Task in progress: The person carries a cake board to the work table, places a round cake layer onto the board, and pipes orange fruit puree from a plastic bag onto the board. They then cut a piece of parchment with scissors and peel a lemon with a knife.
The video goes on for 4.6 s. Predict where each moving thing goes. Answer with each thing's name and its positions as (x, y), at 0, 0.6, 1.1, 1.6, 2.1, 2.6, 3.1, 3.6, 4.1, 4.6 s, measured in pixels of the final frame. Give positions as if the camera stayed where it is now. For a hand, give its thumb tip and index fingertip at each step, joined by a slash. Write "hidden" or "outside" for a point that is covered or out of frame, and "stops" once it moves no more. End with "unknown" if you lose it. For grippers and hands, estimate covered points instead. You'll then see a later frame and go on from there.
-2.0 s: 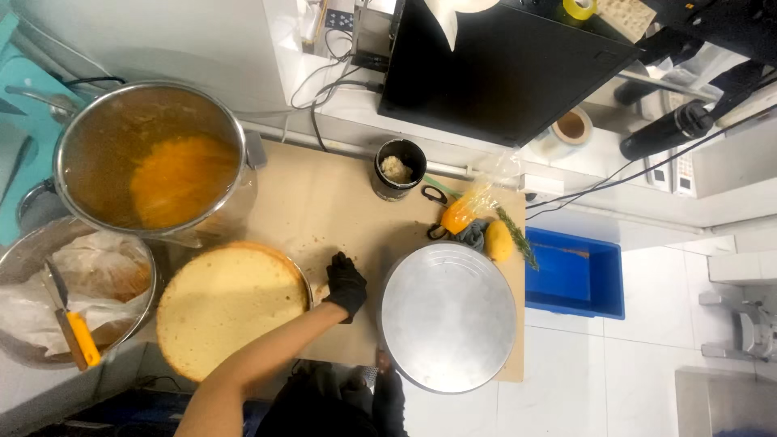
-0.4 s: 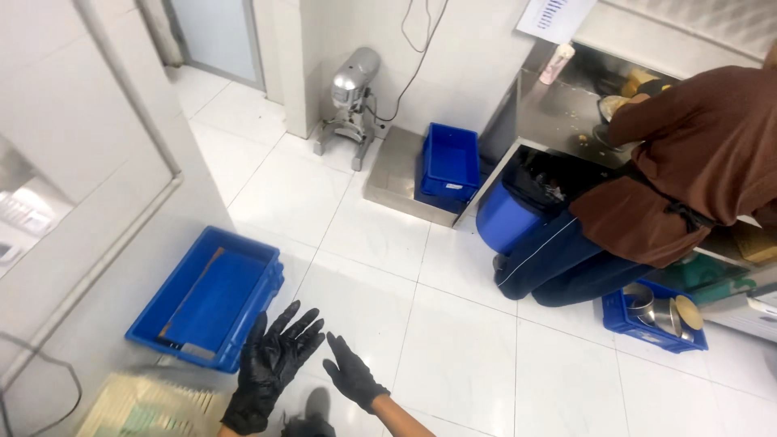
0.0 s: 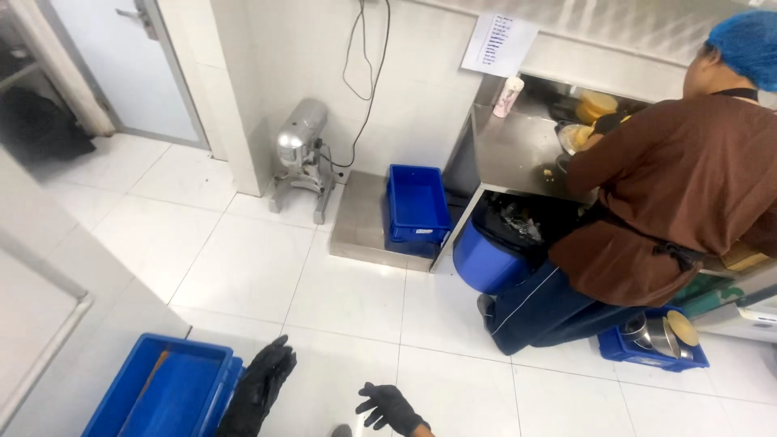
square cream cake board with teal corners: hidden hidden hidden outside outside outside (434, 46) (459, 200) (473, 267) (675, 429)
left hand: (277, 369)/(284, 348) (413, 123)/(423, 127) (385, 99)/(393, 98) (378, 77)/(387, 78) (398, 42)/(411, 44) outside (393, 66)/(393, 61) (431, 218)/(433, 223) (423, 272)/(426, 260) (601, 387)/(600, 373)
right hand: (369, 382)/(361, 394) (504, 66)/(495, 66) unknown

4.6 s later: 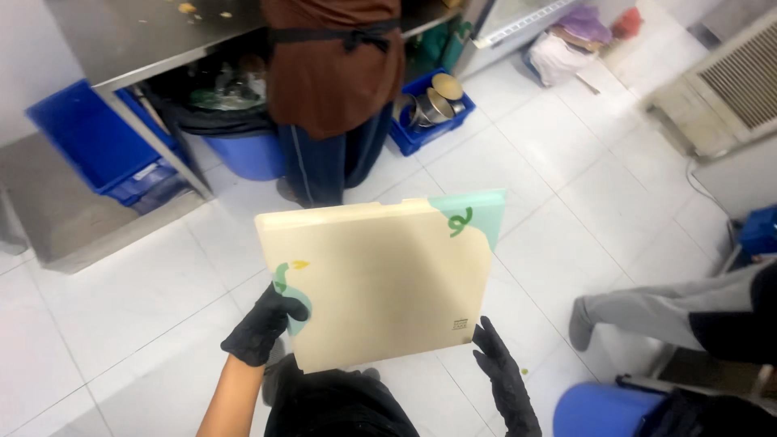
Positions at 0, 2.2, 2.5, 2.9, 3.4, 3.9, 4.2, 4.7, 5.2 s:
square cream cake board with teal corners: (382, 279) hidden (513, 58) (484, 6) (472, 23) (461, 22) (462, 22) (468, 4) (484, 28)
brown cardboard box: hidden hidden outside outside outside (429, 44) (447, 14) outside outside
left hand: (297, 304)/(305, 276) (456, 2)/outside (456, 15)/(456, 12) (469, 13)/(467, 6) (466, 11)/(461, 7) (431, 42)/(426, 40) (450, 8)/(449, 14) (464, 6)/(461, 4) (467, 1)/outside

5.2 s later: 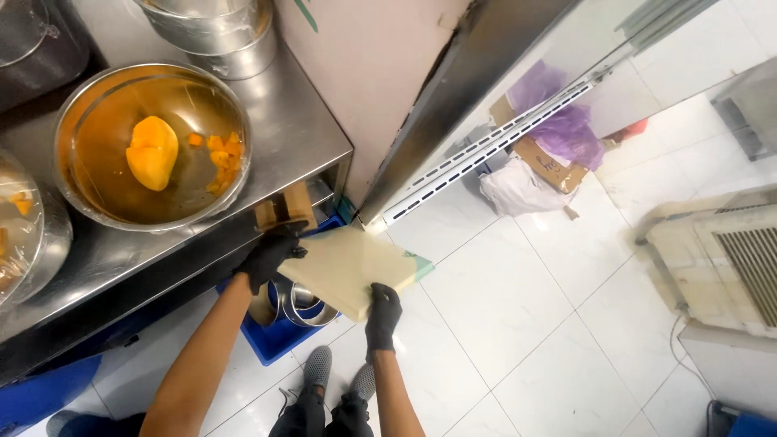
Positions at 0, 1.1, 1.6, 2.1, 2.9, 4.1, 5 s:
square cream cake board with teal corners: (350, 265) outside outside outside outside hidden hidden
brown cardboard box: (284, 210) (388, 435) hidden hidden hidden hidden hidden
left hand: (302, 243)/(309, 223) outside outside outside unknown
right hand: (377, 287)/(374, 285) outside outside outside unknown

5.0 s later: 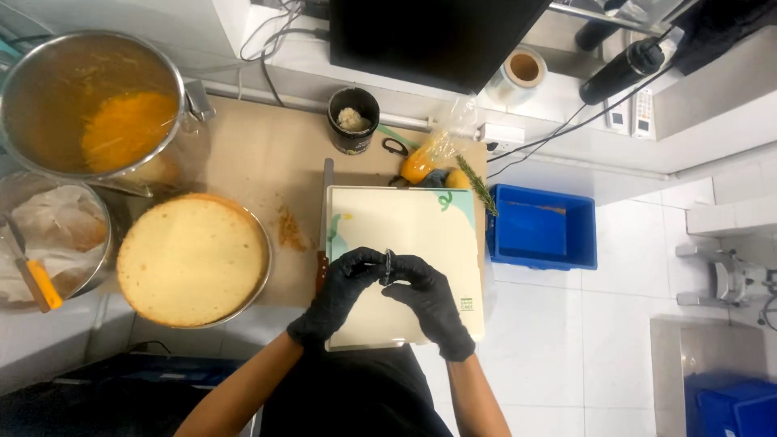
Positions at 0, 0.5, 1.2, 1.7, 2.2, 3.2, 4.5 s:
small clear scalloped plastic disc: (388, 267) (394, 268) (400, 279) (398, 266) (415, 273) (402, 250) (403, 249)
left hand: (382, 272)/(385, 265) (388, 276)/(390, 272) (397, 282)/(396, 283) (391, 271)/(395, 266) (411, 280)/(413, 276) (406, 251)/(402, 247) (410, 256)/(406, 250)
right hand: (388, 287)/(390, 263) (390, 287)/(392, 270) (400, 288)/(398, 278) (403, 281)/(402, 266) (424, 284)/(420, 278) (481, 220)/(476, 221) (440, 145)/(437, 149)

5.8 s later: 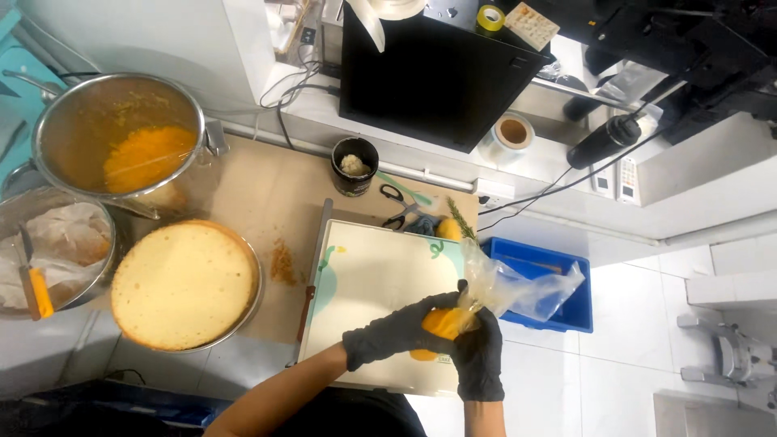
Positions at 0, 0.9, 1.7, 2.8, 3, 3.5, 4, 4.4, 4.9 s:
piping bag of orange puree: (467, 313) (487, 320) (458, 294) (445, 294) (445, 275) (397, 276) (457, 291) (425, 241) (475, 262)
left hand: (451, 350)/(453, 299) (459, 330)/(446, 313) (320, 314)/(307, 290) (321, 319)/(313, 297) (323, 319)/(312, 297) (325, 320)/(315, 298) (323, 318)/(316, 297) (322, 321)/(311, 300) (259, 314)/(250, 305)
right hand: (482, 304)/(462, 287) (518, 276)/(489, 269) (464, 278)/(457, 274) (402, 290)/(397, 285) (415, 283)/(410, 279) (431, 282)/(427, 278) (442, 290)/(440, 286) (411, 251)/(407, 253) (493, 240)/(484, 256)

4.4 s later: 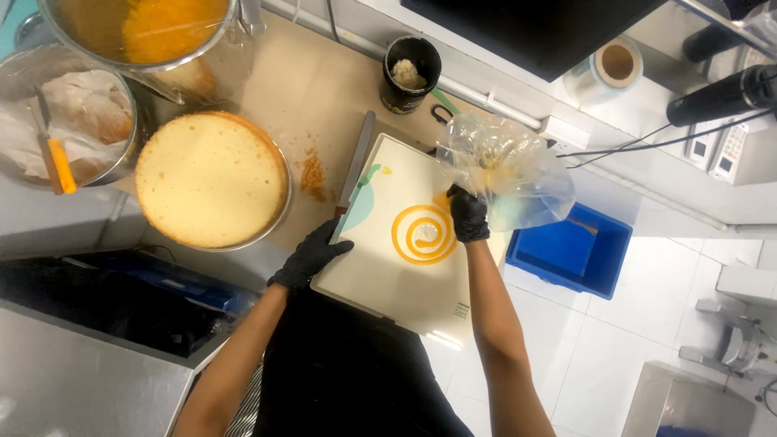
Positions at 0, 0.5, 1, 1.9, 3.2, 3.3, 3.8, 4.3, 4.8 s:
piping bag of orange puree: (481, 180) (539, 217) (543, 268) (437, 65) stops
round sponge cake layer: (211, 180) (211, 180) (211, 180) (226, 188) (237, 151) (250, 142) (439, 187) (437, 233) (441, 235)
left hand: (352, 244)/(342, 220) (289, 226)/(279, 215) (173, 199)/(160, 204) (168, 211)/(178, 211) (222, 143)/(216, 122) (242, 134)/(241, 116) (424, 167)/(426, 147) (421, 203)/(430, 198) (424, 204)/(429, 200)
right hand: (457, 187)/(452, 188) (561, 193)/(546, 210) (556, 247)/(544, 256) (449, 45)/(434, 45) (321, 174)/(320, 160) (335, 177)/(335, 162) (493, 245)/(492, 231) (492, 265)/(488, 261) (494, 269)/(491, 261)

